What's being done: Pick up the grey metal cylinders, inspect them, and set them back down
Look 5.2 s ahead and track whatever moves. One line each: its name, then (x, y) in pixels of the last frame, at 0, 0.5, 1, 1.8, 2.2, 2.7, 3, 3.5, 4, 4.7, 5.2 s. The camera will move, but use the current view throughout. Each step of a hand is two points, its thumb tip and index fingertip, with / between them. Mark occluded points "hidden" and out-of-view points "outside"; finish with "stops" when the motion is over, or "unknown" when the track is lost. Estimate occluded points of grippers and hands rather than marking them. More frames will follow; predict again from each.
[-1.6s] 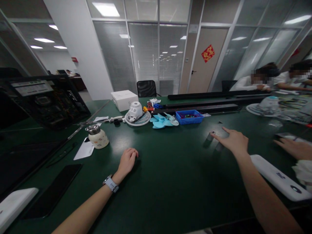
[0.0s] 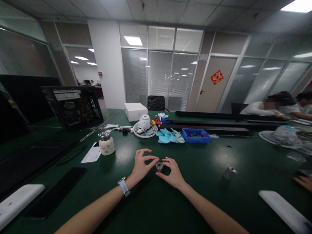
grey metal cylinder: (159, 167) (159, 168) (165, 163) (221, 156) (221, 163) stops
grey metal cylinder: (230, 173) (230, 173) (230, 173) (230, 173) (230, 173) (230, 173) (230, 173) (230, 173) (229, 173) (160, 170) (160, 169)
tiny metal nut: (159, 160) (148, 164) (146, 167) (146, 167) (146, 167) (215, 148) (225, 157) (223, 157) hidden hidden hidden
left hand: (156, 160)/(157, 158) (145, 165)/(146, 162) (135, 162)/(137, 168) (137, 164)/(139, 169) (137, 164)/(139, 169) (138, 164)/(140, 170) (138, 164)/(140, 170) (138, 164)/(140, 170) (138, 165)/(140, 171) (141, 164)/(145, 166) (158, 166)/(159, 165)
right hand: (158, 174)/(160, 165) (157, 175)/(158, 163) (165, 163)/(162, 160) (211, 153)/(215, 146) (146, 171)/(147, 165) (215, 149)/(215, 148) (225, 158)/(227, 158) (223, 158)/(225, 160) (228, 175)/(231, 170) (159, 171)/(155, 161) (155, 178)/(156, 161)

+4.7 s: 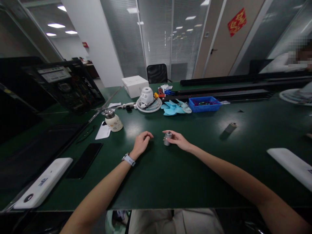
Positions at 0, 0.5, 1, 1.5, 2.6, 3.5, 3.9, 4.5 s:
grey metal cylinder: (168, 138) (168, 138) (167, 138) (174, 137) (240, 136) stops
tiny metal nut: hidden (168, 136) (157, 140) (156, 142) (156, 142) (242, 132) (242, 132) hidden
left hand: (149, 136)/(153, 137) (166, 136)/(166, 135) (155, 141)/(156, 139) (152, 135)/(151, 138) (149, 134)/(147, 139) stops
right hand: (167, 140)/(162, 132) (164, 146)/(163, 132) (165, 145)/(165, 133) (174, 136)/(171, 132) (157, 144)/(156, 138) (244, 133)/(242, 133) (244, 133)/(242, 132) (224, 126)/(234, 122)

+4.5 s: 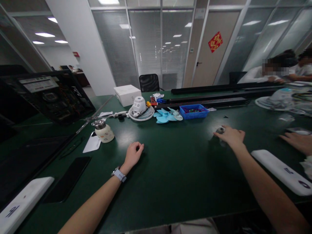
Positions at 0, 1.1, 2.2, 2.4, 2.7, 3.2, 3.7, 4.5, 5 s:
grey metal cylinder: (219, 131) (161, 150) (167, 142) (171, 138) (175, 135) (217, 131) stops
tiny metal nut: hidden (161, 147) (148, 150) (148, 150) (148, 150) (148, 150) (148, 150) (224, 126) (219, 126)
left hand: (143, 144)/(141, 150) (159, 147)/(159, 145) (139, 141)/(140, 151) (140, 143)/(141, 151) (139, 144)/(141, 150) (141, 146)/(143, 152) stops
right hand: (213, 132)/(221, 127) (158, 157)/(158, 145) (166, 140)/(162, 138) (172, 136)/(165, 135) (175, 135)/(172, 132) (214, 131)/(219, 130) (152, 155)/(151, 147) (225, 127)/(226, 126) (221, 127)/(222, 127)

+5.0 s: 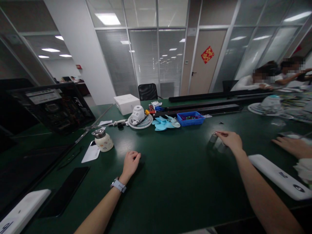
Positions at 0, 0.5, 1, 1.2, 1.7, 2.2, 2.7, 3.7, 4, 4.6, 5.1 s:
grey metal cylinder: (222, 146) (222, 146) (184, 148) (162, 157) (162, 158) (160, 157) (164, 154) (219, 147) stops
tiny metal nut: hidden hidden hidden hidden (162, 152) (151, 157) (147, 159) (147, 159) (159, 155) (221, 142) (220, 142)
left hand: (140, 153)/(141, 160) (143, 160)/(142, 168) (146, 158)/(145, 166) (154, 157)/(153, 155) (161, 153)/(163, 152) (150, 159)/(150, 155) (138, 153)/(143, 157) (137, 154)/(137, 161) (138, 155)/(138, 161) stops
right hand: (217, 133)/(218, 133) (219, 138)/(224, 135) (180, 150)/(181, 143) (158, 162)/(158, 151) (158, 164)/(157, 152) (156, 164)/(159, 156) (163, 151)/(161, 150) (153, 166)/(152, 156) (162, 155)/(161, 153) (223, 142)/(222, 142) (221, 143)/(221, 143)

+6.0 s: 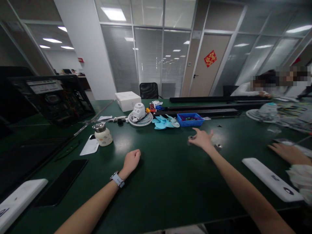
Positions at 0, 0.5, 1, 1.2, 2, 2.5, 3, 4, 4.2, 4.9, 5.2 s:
grey metal cylinder: (191, 140) (154, 155) (152, 155) (153, 156) (189, 136) (212, 142) stops
tiny metal nut: hidden hidden (144, 152) (145, 155) (143, 156) (143, 156) (143, 156) (212, 138) (213, 137) hidden hidden
left hand: (138, 153)/(138, 159) (151, 152)/(152, 149) (143, 153)/(144, 150) (142, 154)/(142, 152) (127, 151)/(130, 155) stops
right hand: (189, 139)/(192, 130) (151, 162)/(153, 148) (151, 162)/(153, 152) (151, 162)/(153, 153) (188, 136)/(189, 135) (208, 141)/(215, 141) (142, 159)/(143, 154) (212, 137)/(213, 139) (214, 137)/(214, 138) (214, 143)/(219, 140) (214, 150)/(219, 149)

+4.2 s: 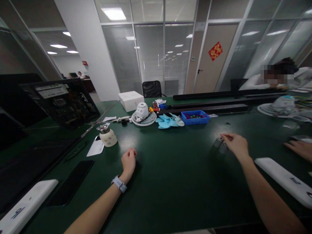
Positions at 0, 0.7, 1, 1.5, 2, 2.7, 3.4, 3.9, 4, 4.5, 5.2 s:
grey metal cylinder: (223, 148) (223, 148) (226, 149) (185, 156) (160, 158) (166, 157) (220, 149) (227, 150) stops
tiny metal nut: hidden hidden hidden hidden (160, 154) (153, 158) (153, 158) (153, 158) (153, 158) (166, 151) (230, 145)
left hand: (133, 151)/(136, 156) (133, 151)/(136, 156) (133, 152)/(136, 156) (142, 152)/(146, 155) (159, 154)/(161, 153) (148, 153)/(150, 149) (146, 151)/(149, 149) (146, 151)/(148, 150) stops
right hand: (222, 135)/(222, 136) (222, 142)/(227, 138) (223, 149)/(228, 148) (184, 159)/(186, 154) (159, 163)/(160, 157) (162, 162)/(164, 154) (216, 149)/(218, 146) (194, 160)/(196, 149) (173, 167)/(171, 154) (169, 152)/(168, 150) (232, 146)/(230, 145)

